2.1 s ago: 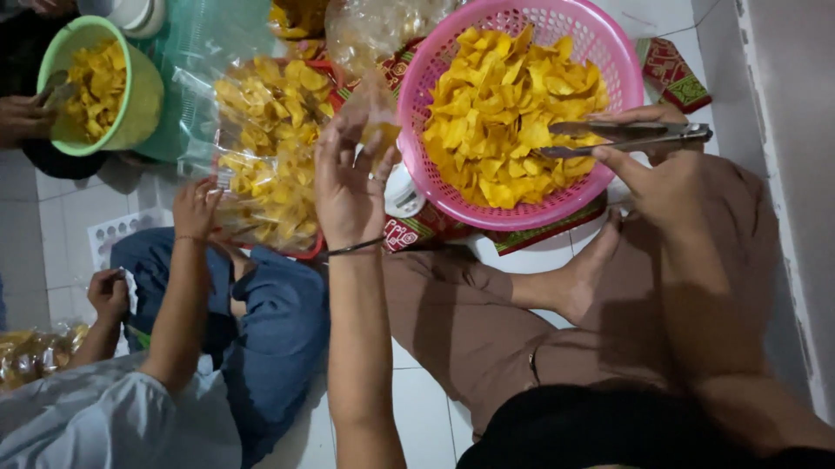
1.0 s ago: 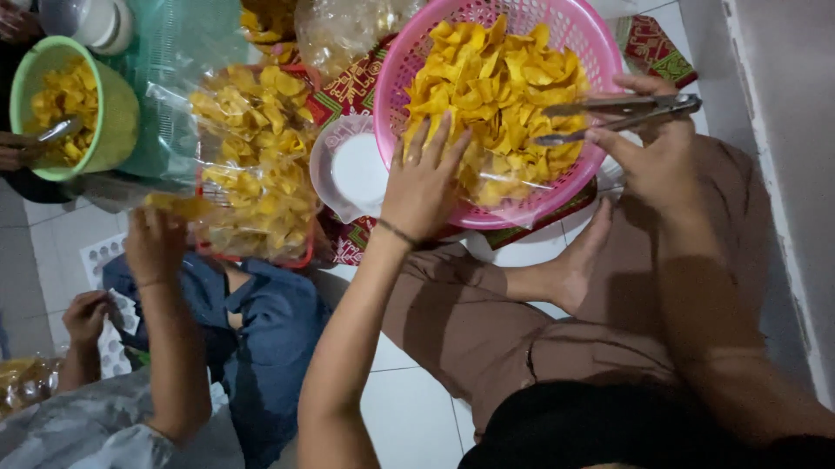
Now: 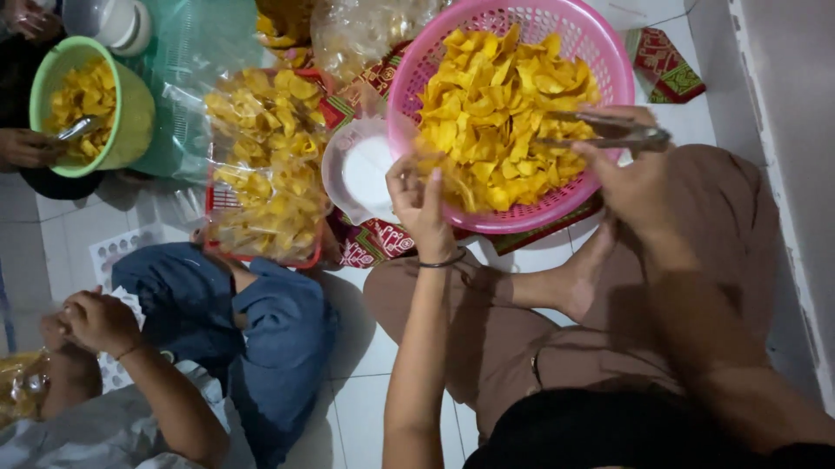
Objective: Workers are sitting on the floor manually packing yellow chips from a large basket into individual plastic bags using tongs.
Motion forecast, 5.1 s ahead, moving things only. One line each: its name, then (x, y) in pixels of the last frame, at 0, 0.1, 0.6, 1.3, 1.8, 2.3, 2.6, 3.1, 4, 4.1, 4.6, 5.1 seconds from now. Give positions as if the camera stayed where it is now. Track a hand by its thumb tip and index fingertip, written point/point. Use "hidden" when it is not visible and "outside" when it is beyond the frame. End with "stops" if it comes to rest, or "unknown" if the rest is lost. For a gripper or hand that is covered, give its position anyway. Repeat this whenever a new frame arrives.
metal tongs: (608, 132) (635, 124) (695, 87) (609, 84) (585, 106) (587, 112) (589, 107) (590, 109) (597, 215) (589, 241) (556, 262) (731, 50)
clear plastic bag filled with chips: (424, 156) (443, 155) (479, 125) (462, 134) (420, 148) (294, 148) (225, 138) (247, 127) (256, 112) stops
left hand: (440, 170)/(410, 155) (458, 164)/(422, 144) (499, 170)/(451, 139) (481, 185)/(448, 135) (396, 142)/(393, 124) (241, 136)/(251, 118) (161, 137)/(172, 128) (201, 142)/(216, 146) (494, 307)/(428, 199) (500, 303)/(430, 210) (587, 305)/(508, 211) (464, 259)/(447, 231)
right hand: (563, 141)/(588, 114) (600, 137)/(633, 101) (664, 116)/(727, 54) (578, 101)/(608, 61) (563, 120)/(584, 88) (566, 126)/(594, 90) (565, 119)/(593, 84) (568, 125)/(593, 85) (574, 271)/(604, 187) (560, 282)/(571, 198) (595, 300)/(549, 233) (696, 58)/(688, 74)

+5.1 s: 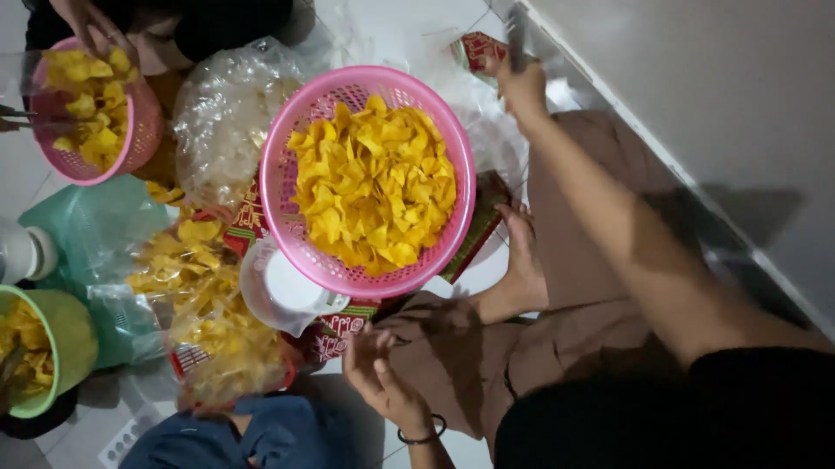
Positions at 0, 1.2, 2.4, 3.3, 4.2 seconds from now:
metal tongs: (517, 39) (465, 77) (561, 159) (468, 142) (441, 295)
empty clear plastic bag: hidden hidden (493, 288) (421, 307) (395, 295)
left hand: (374, 360)/(353, 335) (410, 342)/(386, 323) (465, 336)/(463, 309) (386, 328)/(387, 304) (415, 320)/(385, 298)
right hand: (493, 59)/(498, 72) (481, 97)/(489, 90) (497, 216)/(500, 207) (468, 181)/(462, 140) (455, 341)/(423, 295)

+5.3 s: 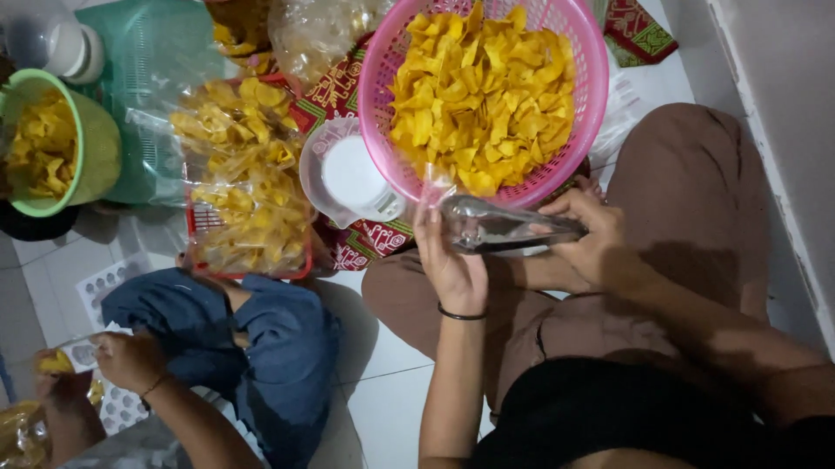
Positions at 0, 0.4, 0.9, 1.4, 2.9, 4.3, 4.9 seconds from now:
metal tongs: (511, 227) (502, 242) (493, 239) (499, 221) (496, 167) (513, 149) (530, 133)
empty clear plastic bag: (450, 208) (469, 215) (466, 217) (455, 232) (391, 256) (405, 267) (405, 271)
left hand: (432, 213)/(425, 198) (460, 207)/(448, 194) (480, 203)/(462, 187) (426, 219)/(425, 192) (352, 246)/(350, 233) (364, 257)/(363, 242) (358, 263)/(358, 247)
right hand: (536, 234)/(541, 212) (515, 240)/(516, 227) (515, 253)/(514, 225) (513, 250)/(517, 240) (480, 191)/(482, 131) (494, 161)/(494, 125) (505, 139)/(504, 123)

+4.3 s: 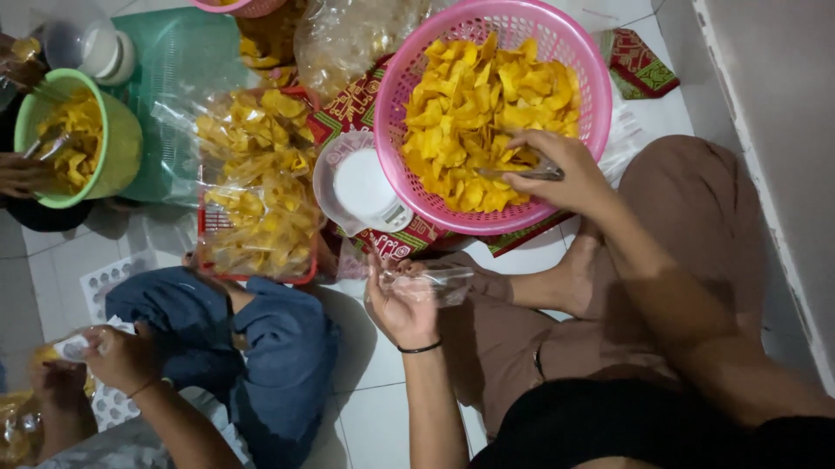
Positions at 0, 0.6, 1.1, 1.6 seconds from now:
metal tongs: (524, 169) (542, 155) (618, 102) (620, 102)
right hand: (506, 180)/(508, 144) (518, 159)/(518, 144) (592, 117)/(614, 80) (598, 107)/(606, 84)

